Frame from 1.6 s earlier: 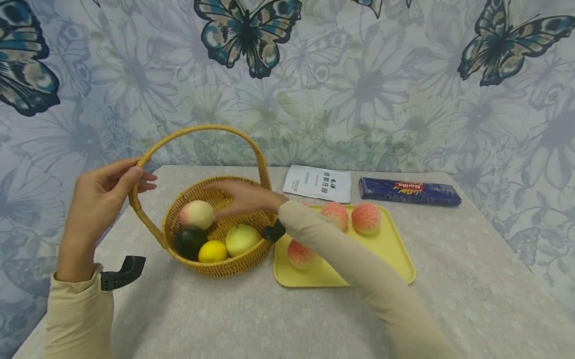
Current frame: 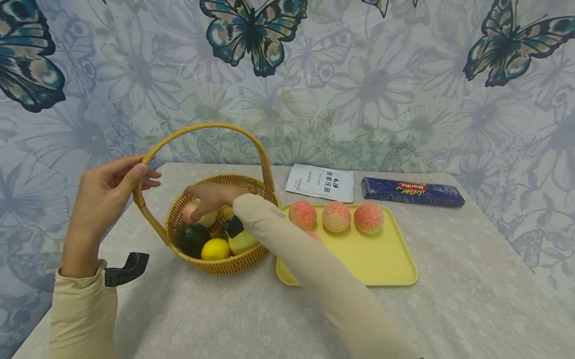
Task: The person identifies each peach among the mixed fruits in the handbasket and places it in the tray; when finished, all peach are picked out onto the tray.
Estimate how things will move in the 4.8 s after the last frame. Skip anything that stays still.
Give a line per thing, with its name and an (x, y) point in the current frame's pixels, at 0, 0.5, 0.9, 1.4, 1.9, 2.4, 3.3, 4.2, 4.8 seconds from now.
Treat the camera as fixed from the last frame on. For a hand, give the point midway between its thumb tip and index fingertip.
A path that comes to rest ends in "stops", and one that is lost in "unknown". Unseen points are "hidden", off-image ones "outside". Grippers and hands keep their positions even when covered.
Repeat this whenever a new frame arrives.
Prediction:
pink and cream peach: (199, 212) (199, 212) (198, 213) (199, 212) (202, 213) (207, 213) (211, 203) (224, 201) (237, 204)
right hand: (180, 207) (180, 208) (181, 208) (186, 211) (191, 210) (195, 208) (200, 195) (218, 195) (231, 198)

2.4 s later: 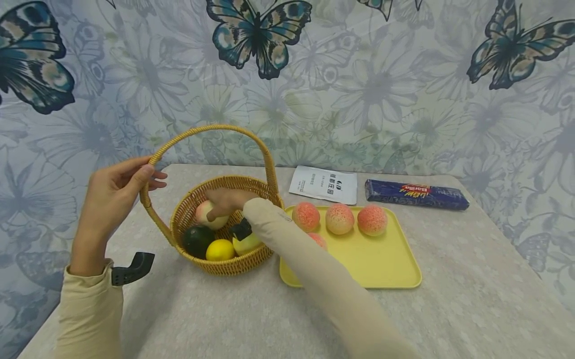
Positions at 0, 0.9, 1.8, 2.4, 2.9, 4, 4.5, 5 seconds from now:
pink and cream peach: (212, 213) (216, 204) (229, 202) (241, 205) (251, 203) (283, 205) (300, 208) (310, 214)
right hand: (200, 208) (205, 196) (222, 196) (236, 199) (243, 197) (276, 198) (293, 202) (303, 209)

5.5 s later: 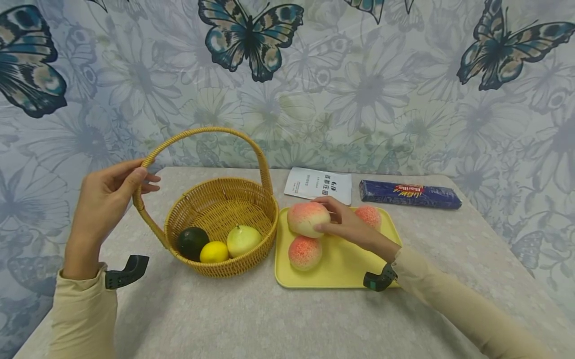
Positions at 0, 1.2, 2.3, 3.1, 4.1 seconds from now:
pink and cream peach: (312, 219) (333, 230) (340, 245) (340, 249) (342, 251)
right hand: (305, 214) (326, 222) (334, 239) (336, 244) (336, 246)

